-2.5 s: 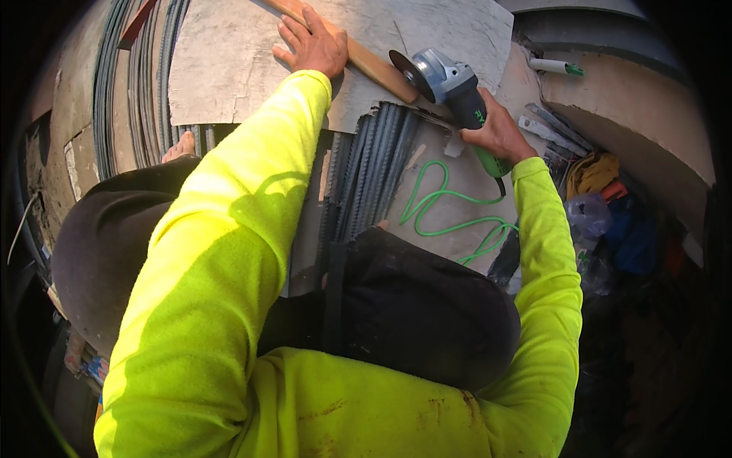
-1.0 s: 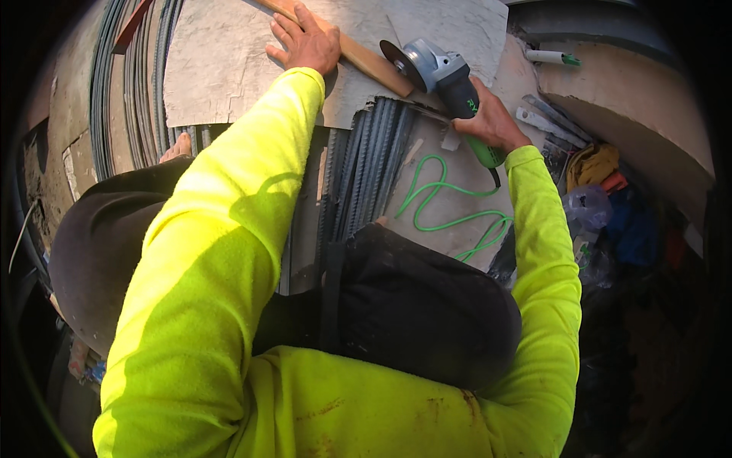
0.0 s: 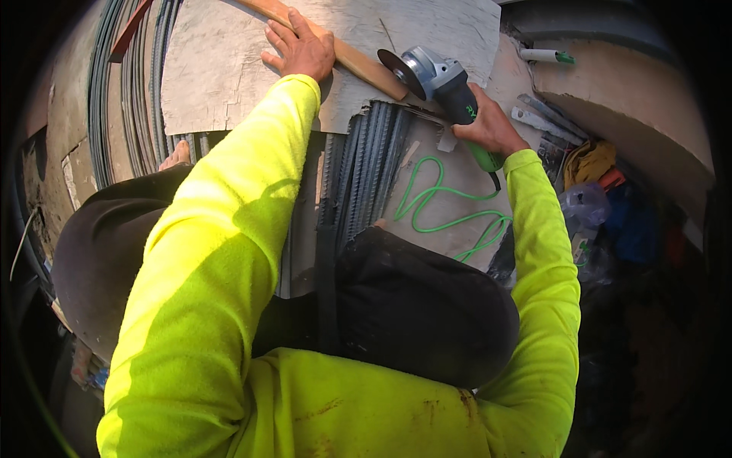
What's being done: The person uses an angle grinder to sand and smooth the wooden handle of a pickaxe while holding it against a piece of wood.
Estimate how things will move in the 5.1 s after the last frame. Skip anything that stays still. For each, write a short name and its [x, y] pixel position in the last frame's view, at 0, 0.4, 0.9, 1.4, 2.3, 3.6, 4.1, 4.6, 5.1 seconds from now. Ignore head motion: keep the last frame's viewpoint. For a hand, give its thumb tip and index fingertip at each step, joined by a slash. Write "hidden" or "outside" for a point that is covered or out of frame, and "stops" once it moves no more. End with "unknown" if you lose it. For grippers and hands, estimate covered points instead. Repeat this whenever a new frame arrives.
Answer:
green and black angle grinder: [453, 95] [449, 93] [450, 94] [450, 95] [450, 96] [451, 99] [451, 101] [471, 136] [474, 121]
right hand: [457, 128]/[460, 87] [453, 125]/[458, 83] [453, 124]/[456, 85] [453, 125]/[457, 84] [451, 124]/[456, 85] [453, 130]/[457, 91] [455, 133]/[459, 95] [472, 168]/[479, 129] [472, 155]/[480, 115]

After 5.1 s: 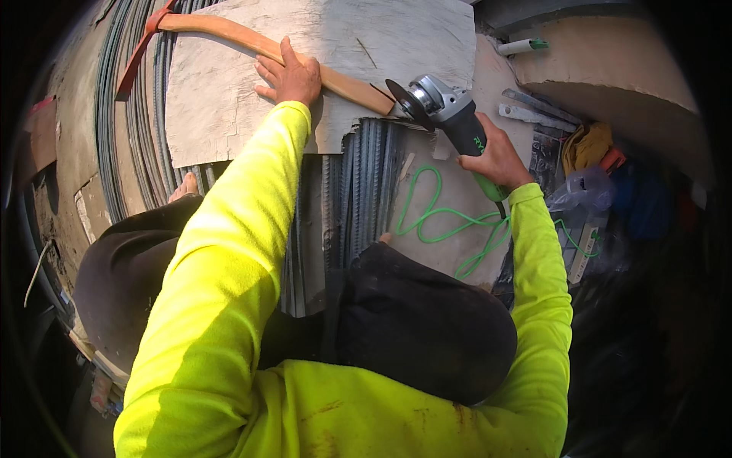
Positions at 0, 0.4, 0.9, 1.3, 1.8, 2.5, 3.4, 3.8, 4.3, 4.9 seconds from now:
green and black angle grinder: [462, 125] [460, 125] [439, 109] [447, 124] [429, 118] [459, 169] [442, 156] [492, 198] [503, 216] [501, 173]
red-headed pickaxe with wooden handle: [270, 48] [271, 48] [270, 49] [270, 50] [268, 54] [261, 65] [246, 72] [242, 66] [252, 69] [218, 29]
right hand: [464, 159]/[468, 118] [464, 156]/[465, 116] [447, 140]/[447, 103] [452, 154]/[453, 118] [436, 148]/[438, 114] [451, 200]/[465, 163] [436, 192]/[446, 147] [474, 222]/[487, 196] [481, 228]/[495, 212] [468, 191]/[483, 170]

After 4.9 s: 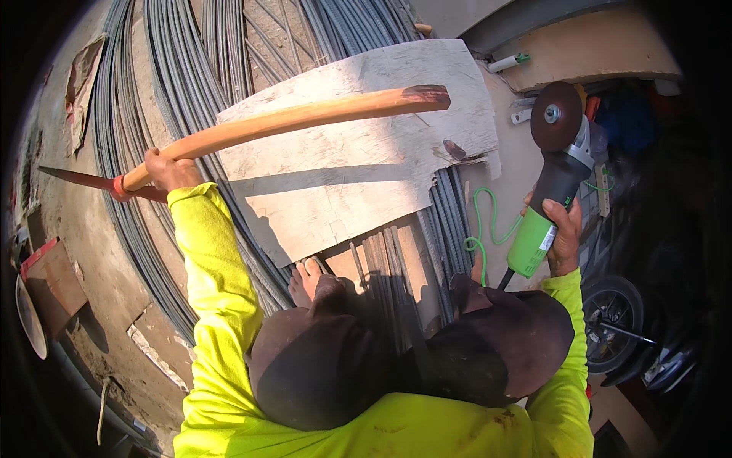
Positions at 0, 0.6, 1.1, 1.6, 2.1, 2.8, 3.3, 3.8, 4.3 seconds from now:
green and black angle grinder: [558, 181] [425, 116] [402, 147] [393, 128] [394, 131] [406, 115] [394, 112] [387, 126] [380, 138]
red-headed pickaxe with wooden handle: [252, 127] [191, 181] [227, 191] [231, 200] [239, 200] [257, 209] [251, 211] [242, 208] [222, 185]
left hand: [154, 149]/[164, 150] [126, 216]/[134, 229] [169, 230]/[175, 230] [177, 238]/[182, 238] [180, 243]/[185, 245] [202, 256]/[207, 252] [198, 254]/[205, 251] [188, 247]/[193, 246] [163, 219]/[173, 224]
right hand: [549, 201]/[544, 182] [419, 145]/[431, 118] [384, 169]/[410, 136] [386, 156]/[407, 125] [389, 157]/[411, 127] [400, 145]/[420, 117] [395, 142]/[411, 113] [388, 153]/[408, 121] [382, 159]/[401, 128]

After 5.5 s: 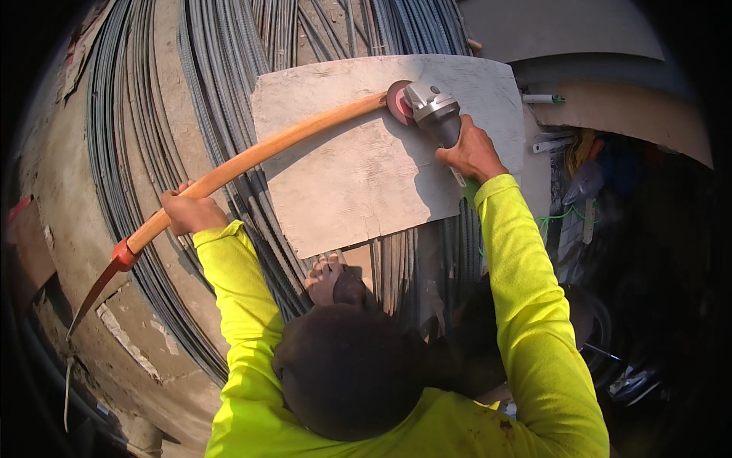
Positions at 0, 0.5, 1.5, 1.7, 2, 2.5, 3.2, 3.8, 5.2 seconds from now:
green and black angle grinder: [443, 126] [442, 119] [436, 132] [427, 135] [434, 139] [422, 144] [425, 141] [440, 135] [429, 141]
red-headed pickaxe with wooden handle: [242, 161] [249, 182] [250, 175] [238, 160] [235, 149] [228, 118] [228, 121] [232, 135] [273, 193]
left hand: [168, 192]/[175, 195] [184, 217]/[187, 220] [178, 211]/[183, 213] [166, 192]/[174, 196] [158, 175]/[167, 178] [151, 136]/[162, 146] [147, 143]/[159, 150] [152, 162]/[160, 176] [204, 244]/[212, 238]
right hand: [443, 152]/[459, 125] [446, 150]/[458, 122] [431, 157]/[451, 129] [422, 163]/[444, 132] [421, 163]/[445, 136] [416, 167]/[441, 142] [421, 165]/[447, 136] [430, 158]/[454, 134] [433, 164]/[450, 135]

